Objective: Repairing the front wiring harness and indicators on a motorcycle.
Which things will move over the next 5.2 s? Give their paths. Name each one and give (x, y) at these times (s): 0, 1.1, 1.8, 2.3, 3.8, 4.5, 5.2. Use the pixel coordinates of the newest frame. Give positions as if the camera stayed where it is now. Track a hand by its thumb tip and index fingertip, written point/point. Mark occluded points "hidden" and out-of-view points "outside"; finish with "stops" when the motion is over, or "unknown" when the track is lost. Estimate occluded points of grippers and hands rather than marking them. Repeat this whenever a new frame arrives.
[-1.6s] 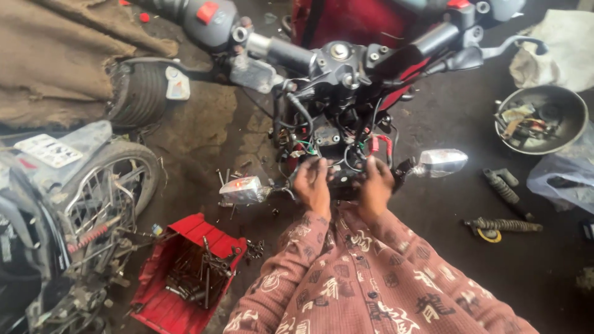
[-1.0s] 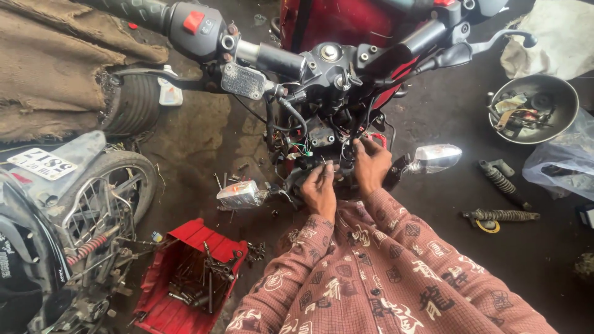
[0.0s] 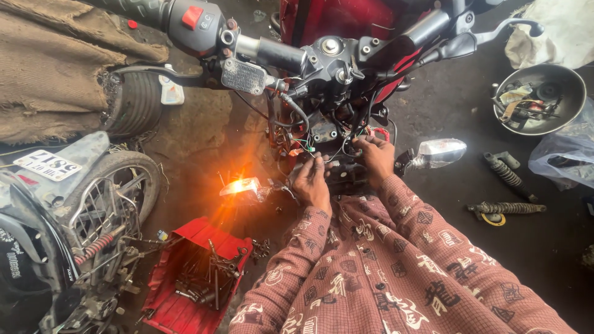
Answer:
thin white jumper wire: (340, 151) (337, 152) (335, 148) (325, 147) (328, 150) stops
left hand: (318, 159)/(319, 153) (318, 148)/(312, 145) (312, 147)/(309, 145) (299, 148)/(302, 152) (299, 153)/(302, 153) (302, 154)/(304, 153) (298, 153)/(301, 151)
right hand: (356, 140)/(356, 139) (358, 145)/(359, 144) (359, 145)/(359, 144) (353, 145)/(351, 144) (354, 149)/(355, 147) (355, 146)/(355, 146) (467, 95)/(466, 88)

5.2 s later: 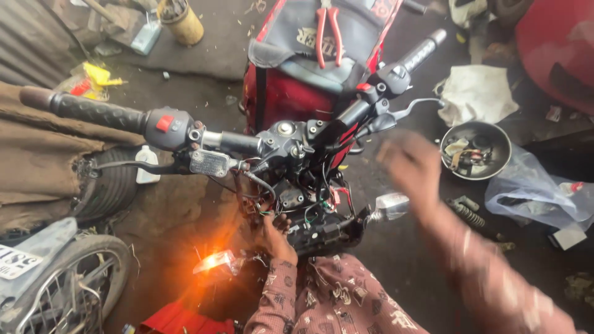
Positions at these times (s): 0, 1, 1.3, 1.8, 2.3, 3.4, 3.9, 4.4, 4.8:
right hand: (383, 154)/(383, 149) (368, 59)/(374, 50) (354, 152)/(360, 150) (316, 211)/(314, 207) (324, 201)/(325, 201) (321, 200)/(321, 199) (323, 202)/(320, 201) (324, 203)/(323, 201) (314, 213)/(324, 202)

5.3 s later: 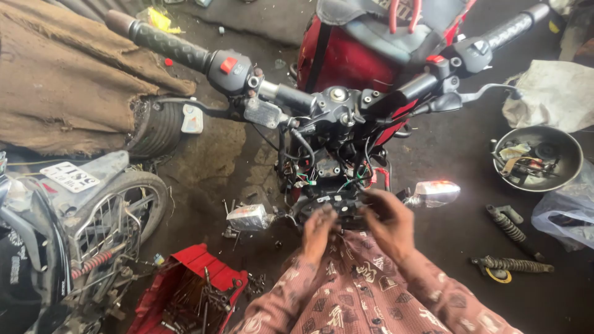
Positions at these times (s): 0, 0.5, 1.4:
black instrument cluster assembly with turn indicators: (338, 208) (324, 209) (327, 208)
left hand: (331, 213)/(327, 205) (301, 232)/(285, 242) (308, 224)/(306, 222)
right hand: (362, 208)/(364, 191) (450, 157)/(456, 150) (386, 208)/(387, 200)

